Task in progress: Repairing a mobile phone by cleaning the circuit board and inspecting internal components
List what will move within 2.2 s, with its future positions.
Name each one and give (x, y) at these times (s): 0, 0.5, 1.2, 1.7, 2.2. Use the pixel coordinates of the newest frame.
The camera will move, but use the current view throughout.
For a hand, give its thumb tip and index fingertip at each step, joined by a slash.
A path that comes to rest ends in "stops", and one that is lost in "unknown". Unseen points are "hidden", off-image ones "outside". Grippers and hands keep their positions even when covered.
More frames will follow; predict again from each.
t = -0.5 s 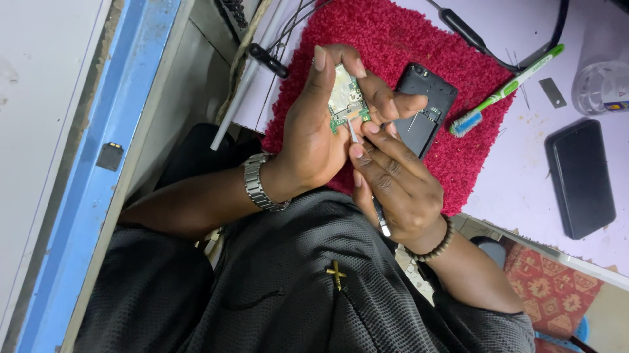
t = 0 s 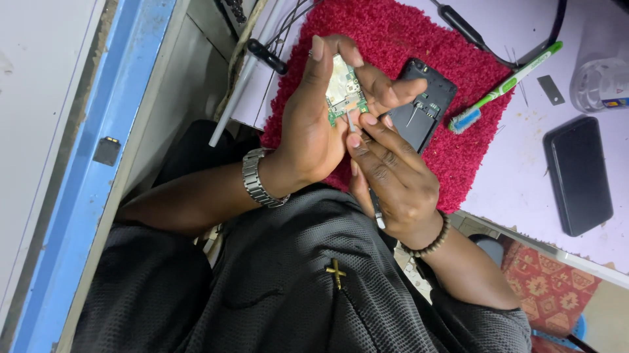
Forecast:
left hand: (312, 48)/(357, 66) (306, 58)/(354, 77) (310, 55)/(354, 74) (323, 59)/(359, 74) (317, 62)/(359, 79)
right hand: (353, 167)/(350, 142) (352, 176)/(357, 153) (346, 174)/(349, 150) (344, 160)/(351, 146) (344, 176)/(352, 154)

